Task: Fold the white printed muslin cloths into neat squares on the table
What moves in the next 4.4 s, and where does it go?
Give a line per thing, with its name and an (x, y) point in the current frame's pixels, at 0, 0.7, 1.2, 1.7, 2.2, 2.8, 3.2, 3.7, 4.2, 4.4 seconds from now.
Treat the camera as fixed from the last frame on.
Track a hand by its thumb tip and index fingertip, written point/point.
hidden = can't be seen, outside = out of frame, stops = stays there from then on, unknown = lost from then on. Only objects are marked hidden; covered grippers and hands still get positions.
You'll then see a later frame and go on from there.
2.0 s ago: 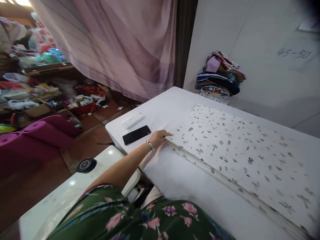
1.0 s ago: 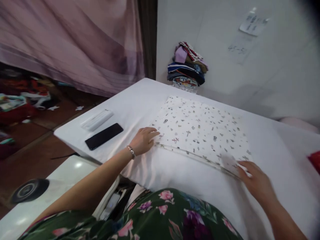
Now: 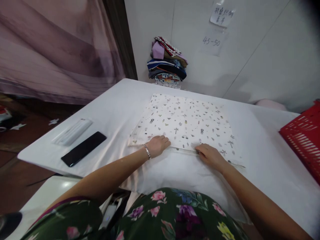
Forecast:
white printed muslin cloth: (185, 124) (186, 122) (182, 122) (181, 119) (180, 119) (183, 122) (184, 124) (182, 125) stops
left hand: (164, 144)/(168, 145) (165, 147)/(166, 149) (172, 150)/(175, 147) (172, 150)/(175, 147) (168, 149)/(173, 146) (158, 145)/(164, 146) (169, 125)/(169, 119) (161, 117)/(157, 111) (160, 111)/(156, 107) (167, 106)/(163, 101)
right hand: (202, 153)/(195, 150) (200, 156)/(194, 154) (214, 159)/(209, 153) (240, 157)/(240, 160) (240, 156)/(240, 155) (240, 157)/(241, 160) (204, 131)/(206, 122) (201, 124)/(203, 119) (209, 119)/(212, 116) (200, 111)/(203, 108)

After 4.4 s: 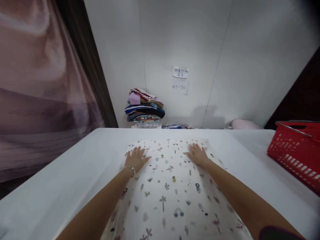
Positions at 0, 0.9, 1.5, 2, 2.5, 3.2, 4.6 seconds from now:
white printed muslin cloth: (170, 179) (178, 179) (169, 187) (161, 197) (158, 200) (157, 197) (162, 189)
left hand: (148, 157)/(144, 149) (133, 185)/(129, 173) outside/(91, 239) outside outside outside (109, 196)/(111, 191)
right hand: (188, 153)/(190, 146) (220, 186)/(213, 180) (159, 210)/(158, 202) (104, 203)/(113, 201) (110, 197)/(113, 199) (113, 200)/(115, 199) (109, 202)/(114, 192)

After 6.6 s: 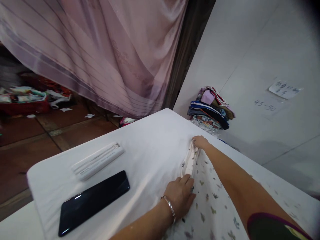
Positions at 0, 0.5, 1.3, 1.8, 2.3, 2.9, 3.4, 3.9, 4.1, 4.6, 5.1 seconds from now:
white printed muslin cloth: (227, 197) (223, 193) (229, 198) (225, 196) (224, 195) (236, 195) (234, 199) (236, 199) (233, 202) (233, 210) (226, 209)
left hand: (194, 196)/(195, 183) (191, 188)/(191, 179) (195, 193)/(192, 189) (184, 172)/(186, 172) (177, 169)/(179, 172) (182, 173)/(177, 169) (171, 164)/(172, 165) (173, 166)/(173, 166) (170, 164)/(171, 166) (171, 166)/(170, 167) (170, 164)/(167, 164)
right hand: (192, 140)/(193, 140) (193, 137)/(191, 136) (190, 146)/(188, 148) (184, 141)/(184, 143) (182, 143)/(180, 143) (179, 154)/(183, 156) (183, 155)/(184, 151) (178, 152)/(179, 152) (183, 177)/(180, 169) (226, 233)/(219, 208) outside

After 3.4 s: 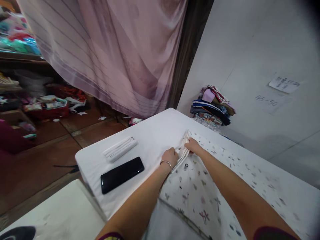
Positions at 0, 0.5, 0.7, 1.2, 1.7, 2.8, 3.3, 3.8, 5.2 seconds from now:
white printed muslin cloth: (228, 179) (228, 178) (225, 180) (226, 186) (222, 188) (218, 184) (222, 183) (222, 181) (233, 194)
left hand: (175, 153)/(176, 154) (177, 155)/(177, 155) (175, 153)/(175, 155) (175, 155)/(175, 156) (175, 153)/(172, 153) (174, 152)/(172, 155) (173, 155)/(173, 157) (178, 152)/(175, 158) (173, 175)/(167, 170)
right hand: (186, 146)/(186, 143) (181, 143)/(182, 144) (185, 162)/(183, 157) (219, 202)/(215, 186) (284, 237)/(289, 230) (259, 177)/(264, 174) (242, 163)/(245, 160) (217, 156)/(218, 152) outside

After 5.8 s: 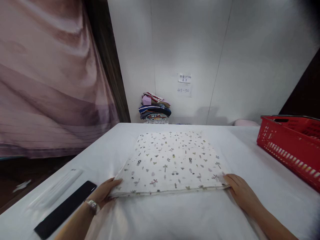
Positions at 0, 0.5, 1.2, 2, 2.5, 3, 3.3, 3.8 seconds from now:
white printed muslin cloth: (170, 157) (170, 159) (170, 160) (170, 164) (170, 162) (172, 179) (171, 178) (171, 175)
left hand: (123, 179)/(122, 179) (115, 187)/(110, 179) (120, 179)/(114, 175) (142, 137)/(146, 133) (140, 134)/(141, 135) unknown
right hand: (233, 188)/(223, 178) (243, 195)/(235, 187) (234, 188)/(229, 178) (200, 137)/(198, 133) (207, 137)/(204, 137) (241, 192)/(233, 186) (241, 190)/(232, 184) (239, 178)/(235, 173)

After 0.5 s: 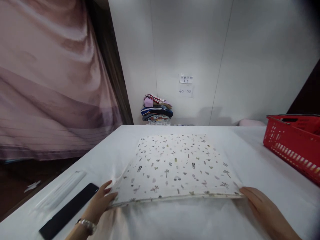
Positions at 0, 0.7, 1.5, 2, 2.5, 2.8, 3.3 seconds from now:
white printed muslin cloth: (171, 161) (172, 161) (172, 165) (172, 163) (174, 180) (173, 180) (172, 176)
left hand: (117, 189)/(112, 180) (122, 180)/(116, 177) (144, 138)/(148, 134) (142, 135)/(143, 136) unknown
right hand: (248, 199)/(240, 190) (238, 191)/(233, 180) (203, 137)/(200, 133) (209, 137)/(207, 137) (247, 196)/(238, 189) (246, 193)/(236, 187) (244, 181)/(239, 175)

